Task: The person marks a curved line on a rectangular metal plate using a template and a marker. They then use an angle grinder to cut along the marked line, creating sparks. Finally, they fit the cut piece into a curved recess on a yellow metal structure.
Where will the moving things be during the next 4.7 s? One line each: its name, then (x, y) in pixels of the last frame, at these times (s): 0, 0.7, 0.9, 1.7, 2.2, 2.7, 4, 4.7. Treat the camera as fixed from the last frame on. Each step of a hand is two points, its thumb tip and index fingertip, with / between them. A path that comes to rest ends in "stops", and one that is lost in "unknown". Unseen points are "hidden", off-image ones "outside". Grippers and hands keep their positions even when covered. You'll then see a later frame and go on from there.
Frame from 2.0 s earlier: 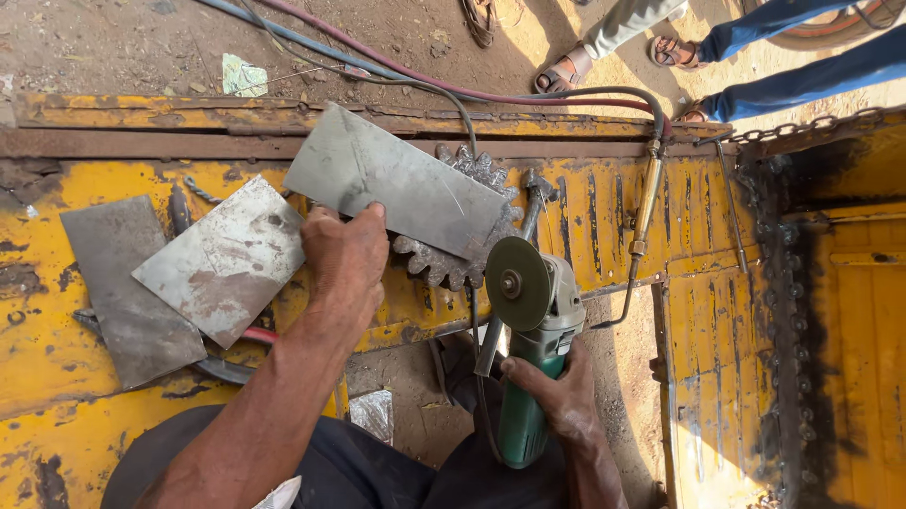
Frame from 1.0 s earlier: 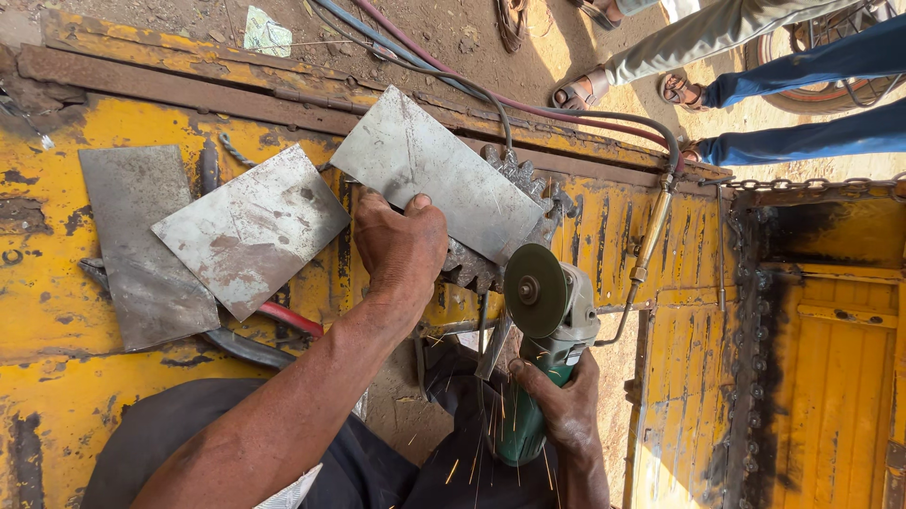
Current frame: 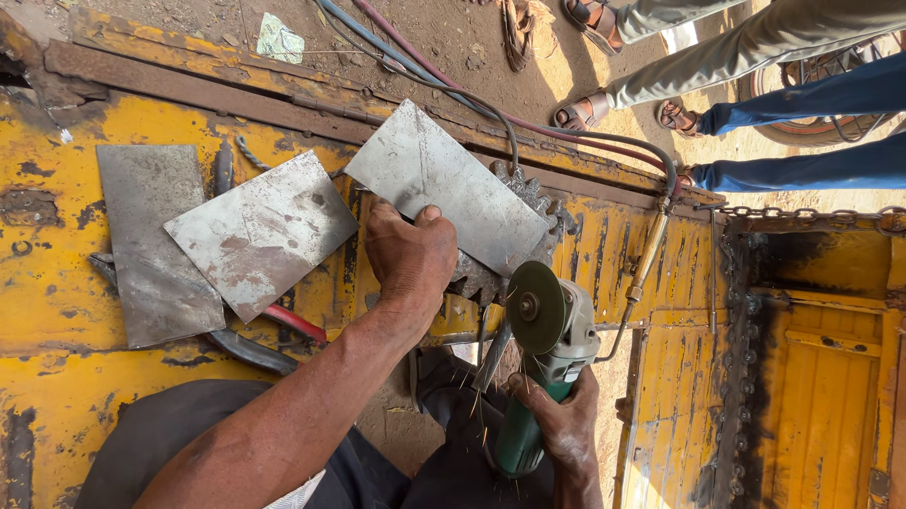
green angle grinder: (548, 361) (546, 356) (546, 354) (555, 363) (552, 365) (552, 364) (560, 368) (582, 354)
rectangular metal plate with curved marked line: (444, 187) (443, 187) (444, 185) (455, 190) (455, 189) (455, 188) (462, 207) (469, 217)
left hand: (435, 210)/(414, 214) (435, 212)/(413, 200) (437, 213)/(415, 201) (448, 215)/(427, 196) (448, 217)/(427, 193) (448, 215)/(425, 195) (442, 209)/(425, 212) (457, 225)/(426, 206)
right hand: (518, 382)/(534, 359) (519, 376)/(537, 353) (516, 378)/(535, 353) (527, 381)/(544, 355) (522, 381)/(540, 358) (523, 380)/(539, 356) (531, 382)/(548, 359) (564, 378)/(580, 342)

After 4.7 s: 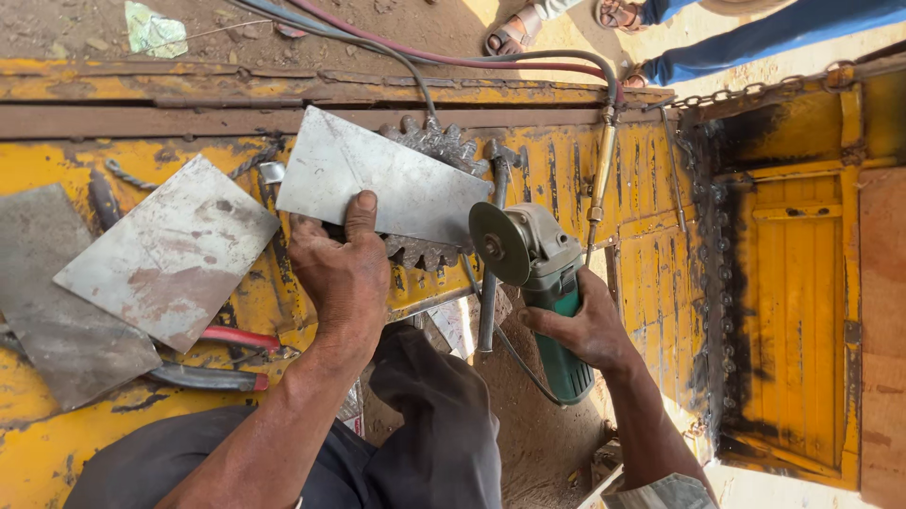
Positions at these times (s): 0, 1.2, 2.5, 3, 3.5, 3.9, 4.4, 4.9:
green angle grinder: (545, 290) (541, 283) (542, 280) (541, 272) (538, 266) (538, 259) (538, 257) (570, 266)
left hand: (369, 193)/(333, 180) (362, 194)/(331, 189) (359, 196)/(342, 202) (356, 196)/(339, 197) (356, 198)/(344, 201) (356, 198)/(343, 199) (357, 197)/(347, 203) (367, 196)/(354, 194)
right hand: (530, 318)/(542, 278) (517, 310)/(532, 274) (519, 309)/(531, 269) (515, 303)/(529, 266) (516, 296)/(526, 257) (516, 291)/(525, 250) (526, 283)/(528, 254) (611, 252)/(558, 263)

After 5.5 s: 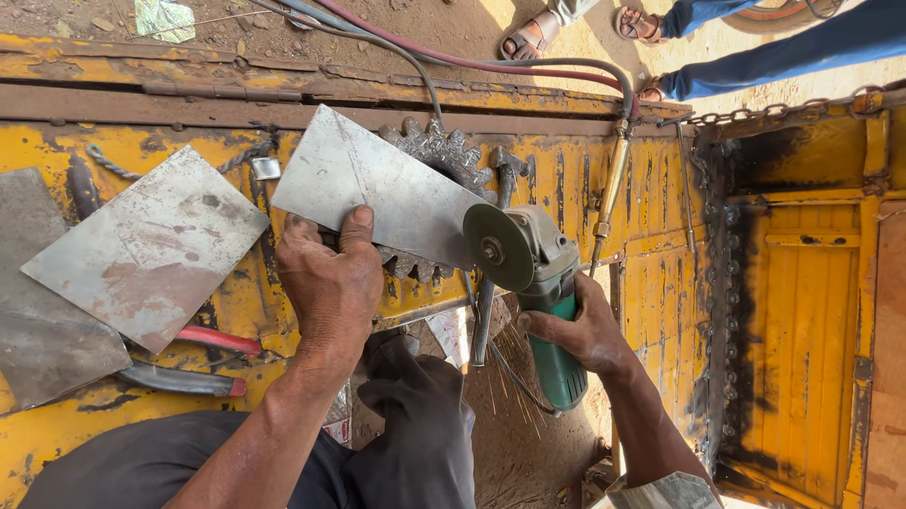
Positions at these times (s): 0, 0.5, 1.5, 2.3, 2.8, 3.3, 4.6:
green angle grinder: (542, 294) (541, 280) (538, 264) (535, 251) (533, 242) (530, 234) (528, 224)
right hand: (529, 321)/(534, 279) (523, 311)/(530, 273) (520, 293)/(525, 254) (515, 283)/(519, 250) (513, 274)/(521, 234) (512, 267)/(518, 220) (511, 259)/(520, 215)

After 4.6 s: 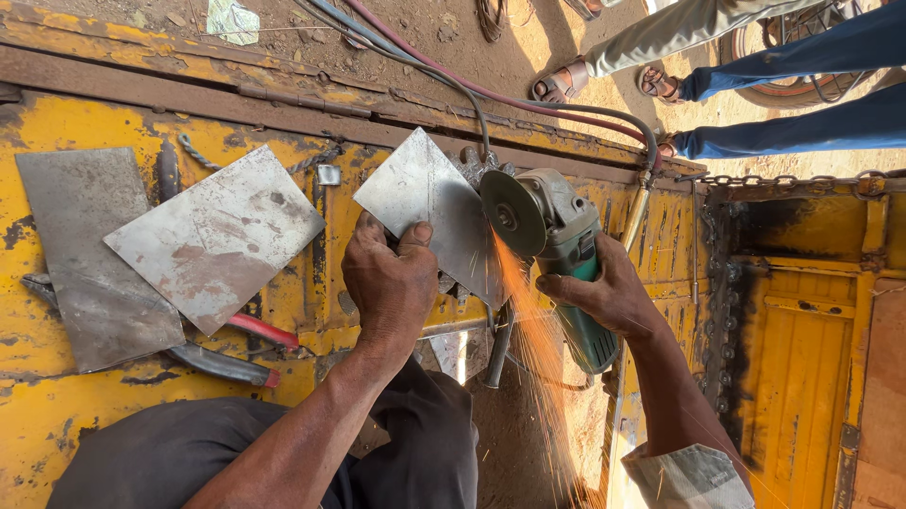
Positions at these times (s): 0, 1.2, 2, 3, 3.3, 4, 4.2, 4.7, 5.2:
green angle grinder: (565, 259) (617, 285) (567, 300) (563, 288) (562, 288) (584, 298) (586, 296) stops
rectangular metal plate with curved marked line: (436, 215) (458, 226) (453, 229) (452, 231) (456, 233) (490, 261) stops
left hand: (424, 226)/(407, 223) (443, 238)/(407, 238) (444, 241)/(409, 241) (444, 238)/(413, 231) (444, 240)/(409, 235) (476, 254)/(441, 167) (475, 257)/(451, 169) (486, 268)/(464, 201) (486, 270)/(462, 204)
right hand: (547, 289)/(556, 250) (602, 309)/(600, 281) (551, 322)/(556, 288) (540, 311)/(555, 272) (539, 311)/(555, 278) (568, 319)/(572, 288) (569, 318)/(571, 291) (561, 314)/(569, 285) (564, 314)/(573, 283)

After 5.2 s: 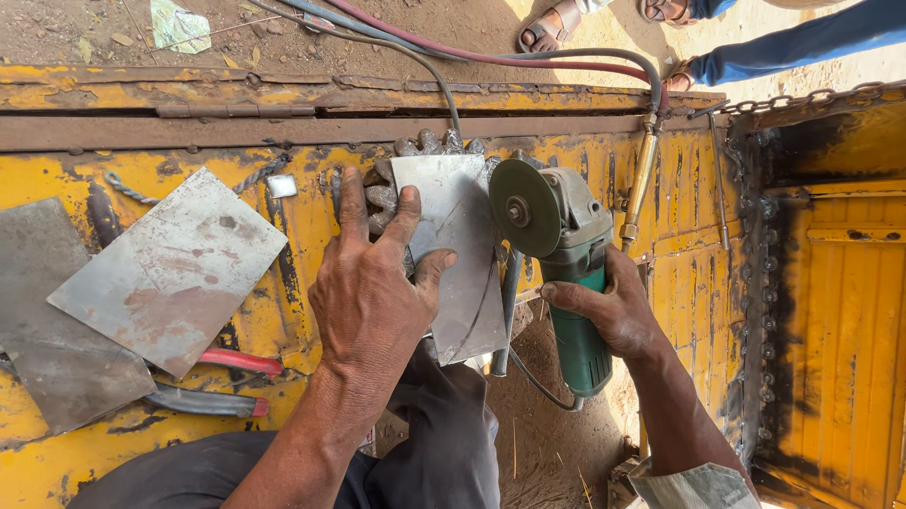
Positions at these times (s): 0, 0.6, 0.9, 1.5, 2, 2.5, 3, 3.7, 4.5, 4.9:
green angle grinder: (571, 264) (571, 266) (572, 267) (568, 257) (563, 242) (558, 229) (602, 272) (569, 285) (565, 258) (563, 237)
left hand: (453, 265)/(414, 197) (452, 263)/(414, 195) (451, 262)/(413, 195) (453, 261)/(412, 197) (453, 261)/(415, 195) (455, 264)/(419, 200) (451, 297)/(435, 196) (461, 313)/(418, 190) (457, 293)/(413, 185) (456, 295)/(413, 186)
right hand: (552, 295)/(562, 257) (553, 298)/(562, 259) (551, 298)/(561, 260) (545, 289)/(556, 259) (541, 277)/(550, 238) (536, 263)/(545, 224) (583, 292)/(583, 264) (549, 308)/(558, 277) (545, 285)/(556, 252) (543, 267)/(550, 229)

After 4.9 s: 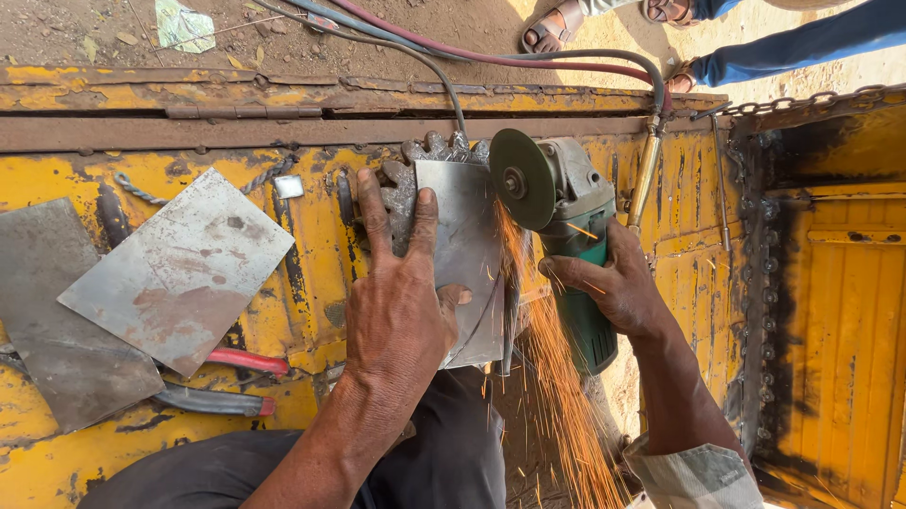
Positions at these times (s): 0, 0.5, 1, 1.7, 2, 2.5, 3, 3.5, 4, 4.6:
green angle grinder: (572, 238) (571, 228) (625, 288) (592, 301) (591, 310) (582, 319) (580, 318) (581, 305) (580, 292) (582, 283)
rectangular metal plate with curved marked line: (462, 262) (464, 263) (477, 267) (473, 300) stops
left hand: (465, 296)/(423, 187) (463, 301)/(426, 190) (475, 303)/(423, 307) (464, 307)/(443, 354) stops
right hand: (552, 268)/(559, 230) (552, 255)/(558, 229) (687, 276)/(613, 274) (580, 320)/(575, 285) (570, 339)/(575, 297) (558, 348)/(568, 312) (558, 349)/(567, 315) (551, 332)/(568, 291) (554, 322)/(567, 283) (556, 312)/(567, 277)

